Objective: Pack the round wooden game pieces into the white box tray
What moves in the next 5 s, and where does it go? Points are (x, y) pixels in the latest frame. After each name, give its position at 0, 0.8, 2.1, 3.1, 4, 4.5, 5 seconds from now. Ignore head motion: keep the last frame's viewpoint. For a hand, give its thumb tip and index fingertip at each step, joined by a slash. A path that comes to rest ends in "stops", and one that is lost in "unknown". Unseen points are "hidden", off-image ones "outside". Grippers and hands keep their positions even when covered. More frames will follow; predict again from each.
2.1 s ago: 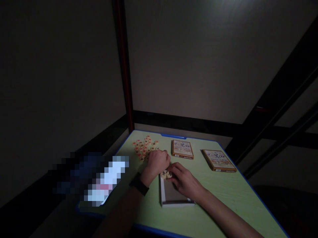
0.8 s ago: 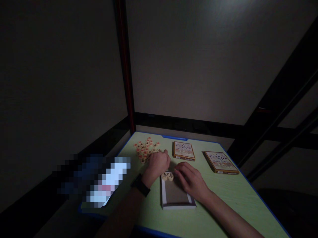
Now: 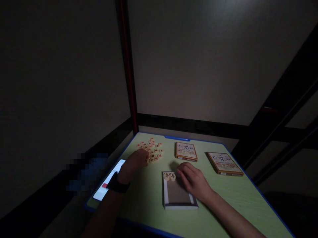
left hand: (143, 161)/(147, 160) (144, 146)/(146, 147) (184, 173)/(180, 162) (180, 178)/(180, 165) (181, 166)/(181, 162) (181, 167)/(181, 161) (182, 169)/(179, 164)
right hand: (180, 172)/(176, 173) (181, 172)/(176, 171) (183, 170)/(179, 164) (179, 176)/(176, 170) (183, 170)/(183, 164) (183, 168)/(181, 163) (182, 170)/(179, 164)

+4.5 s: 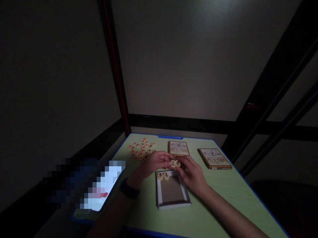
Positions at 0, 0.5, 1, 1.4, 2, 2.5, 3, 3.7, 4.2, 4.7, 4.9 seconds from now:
pair of round wooden game pieces: (175, 163) (175, 166) (174, 165) (174, 165) (174, 164) (175, 161) (175, 162) (173, 168) (173, 170) (161, 188) (161, 186)
left hand: (174, 166)/(174, 160) (175, 168)/(171, 162) (175, 167)/(174, 161) (175, 166)/(174, 163) (175, 165)/(175, 162) (174, 162)/(173, 158) (174, 161)/(173, 159) (173, 168)/(174, 161) (172, 171)/(174, 163) (160, 151)/(160, 154) (160, 154)/(161, 157)
right hand: (175, 166)/(174, 161) (175, 169)/(172, 162) (172, 169)/(171, 161) (174, 168)/(171, 161) (175, 168)/(171, 160) (176, 165)/(175, 160) (175, 166)/(173, 160) (173, 170)/(169, 162) (173, 171)/(168, 164) (163, 191)/(159, 189) (163, 191)/(159, 187)

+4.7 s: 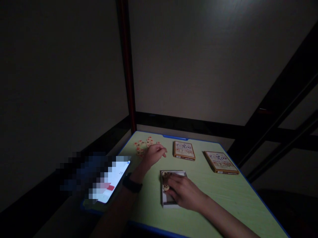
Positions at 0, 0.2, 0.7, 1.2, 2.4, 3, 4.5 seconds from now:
left hand: (166, 150)/(166, 153) (166, 153)/(167, 156) (164, 162)/(165, 167) (164, 162)/(165, 168) (157, 160)/(156, 153) (154, 154)/(153, 150) (165, 159)/(169, 155)
right hand: (167, 190)/(164, 188) (168, 190)/(163, 186) (167, 185)/(164, 183) (166, 186)/(165, 184) (176, 180)/(175, 180) (175, 176)/(176, 179) (161, 143)/(158, 145)

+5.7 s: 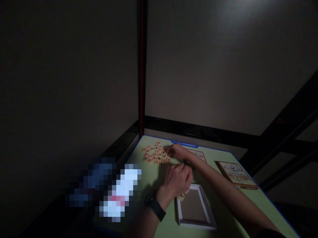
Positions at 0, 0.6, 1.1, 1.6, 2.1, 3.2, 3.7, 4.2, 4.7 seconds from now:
left hand: (189, 171)/(187, 174) (185, 172)/(186, 177) (191, 178)/(191, 180) (194, 177)/(192, 182) (193, 177)/(192, 181) (193, 178)/(192, 181) (186, 168)/(186, 173) (180, 165)/(179, 169) (182, 170)/(181, 173)
right hand: (171, 155)/(167, 155) (170, 155)/(167, 157) (170, 154)/(165, 155) (166, 157)/(161, 159) (162, 164)/(160, 165) (165, 160)/(164, 159) (170, 149)/(166, 151) (171, 153)/(167, 154) (168, 150)/(164, 151)

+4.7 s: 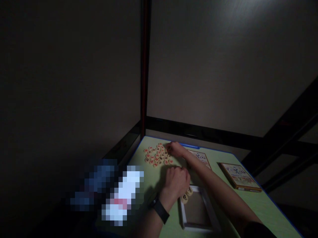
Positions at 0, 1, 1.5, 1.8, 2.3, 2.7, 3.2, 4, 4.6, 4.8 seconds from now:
round wooden game piece with black character: hidden hidden hidden hidden (181, 154) (195, 165) (208, 178) (210, 178) (202, 176) (203, 176)
round wooden game piece with black character: hidden hidden hidden hidden hidden (185, 162) (195, 169) (196, 169) (194, 168) (198, 173)
left hand: (185, 172)/(183, 175) (185, 172)/(183, 176) (186, 174)/(183, 177) (186, 174)/(184, 178) (180, 156)/(184, 159) (186, 156)/(185, 163) (197, 165)/(194, 170) (198, 166)/(197, 168) (198, 170)/(195, 166) (202, 173)/(200, 172)
right hand: (170, 151)/(166, 152) (166, 154)/(165, 155) (165, 159)/(159, 161) (163, 159)/(158, 161) (182, 155)/(178, 151) (195, 168)/(192, 162) (204, 181)/(206, 175) (208, 181)/(206, 172) (205, 181)/(200, 172) (204, 181)/(201, 173)

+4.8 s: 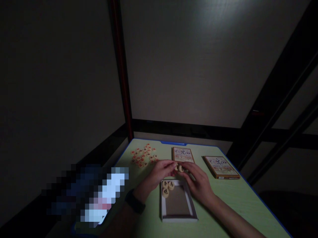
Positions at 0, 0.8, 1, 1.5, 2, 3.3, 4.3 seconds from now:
round wooden game piece with black character: (180, 169) (172, 197) (172, 197) (171, 193) stops
left hand: (178, 166)/(180, 166) (166, 162)/(162, 175) (169, 167)/(165, 178) (168, 168)/(164, 175) (165, 164)/(162, 170) (140, 154)/(142, 150) (148, 148)/(147, 145)
right hand: (182, 173)/(179, 167) (177, 201)/(171, 198) (177, 200)/(173, 198) (175, 196)/(172, 195) (178, 198)/(177, 197) (186, 179)/(184, 181) (187, 179)/(184, 180)

